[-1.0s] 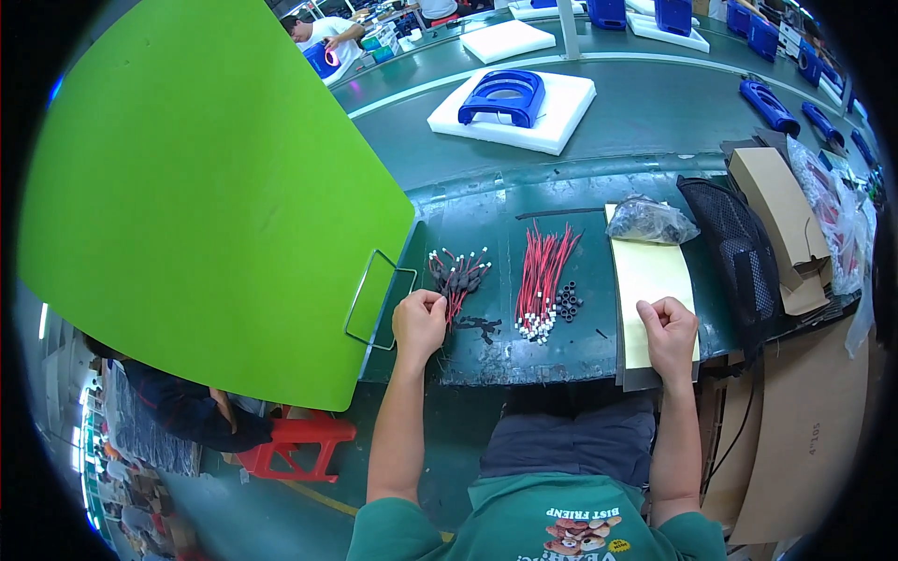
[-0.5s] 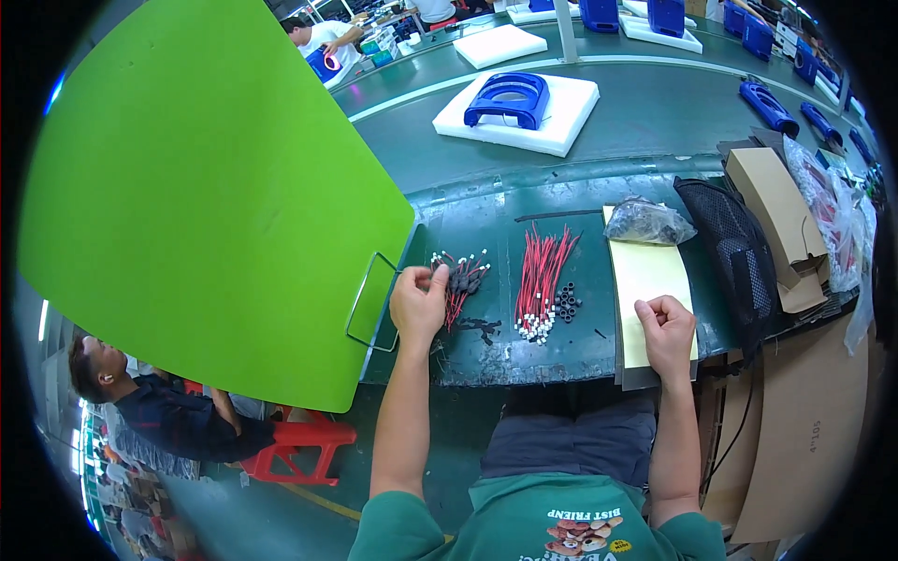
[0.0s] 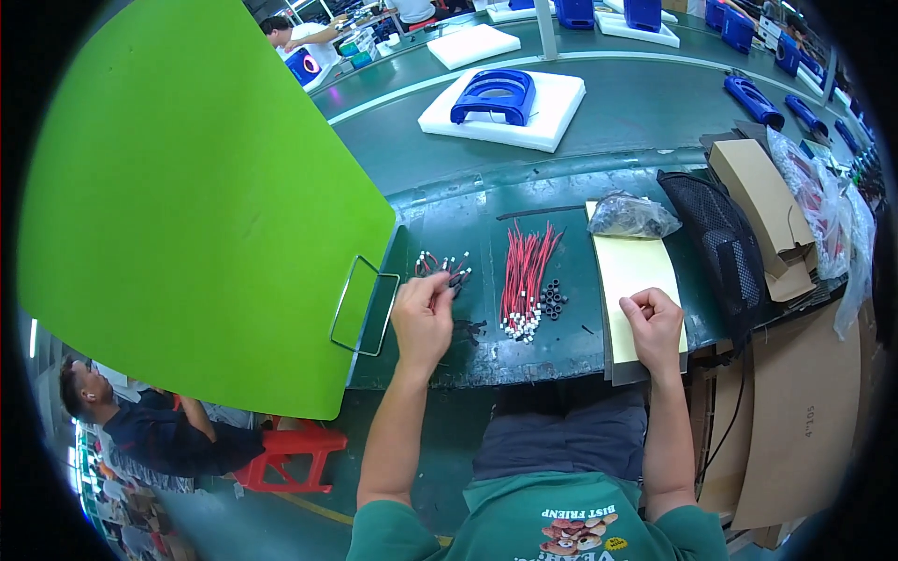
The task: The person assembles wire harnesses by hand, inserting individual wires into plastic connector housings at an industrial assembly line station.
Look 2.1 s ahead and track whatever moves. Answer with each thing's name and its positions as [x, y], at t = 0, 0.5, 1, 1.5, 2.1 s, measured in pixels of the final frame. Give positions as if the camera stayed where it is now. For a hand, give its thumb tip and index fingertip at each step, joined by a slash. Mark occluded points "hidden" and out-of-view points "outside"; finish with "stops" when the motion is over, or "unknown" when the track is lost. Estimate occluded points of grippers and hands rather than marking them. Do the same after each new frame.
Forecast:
red and black wire with white connector: hidden hidden [514, 275] [627, 295] [636, 331]
left hand: [455, 290]/[443, 278] [523, 291]/[514, 290] [513, 299]/[509, 300] [553, 331]/[545, 329] [567, 295]/[575, 285]
right hand: [627, 298]/[634, 307] [627, 298]/[635, 309] [630, 300]/[633, 304] [622, 312]/[612, 301] [637, 344]/[627, 341]

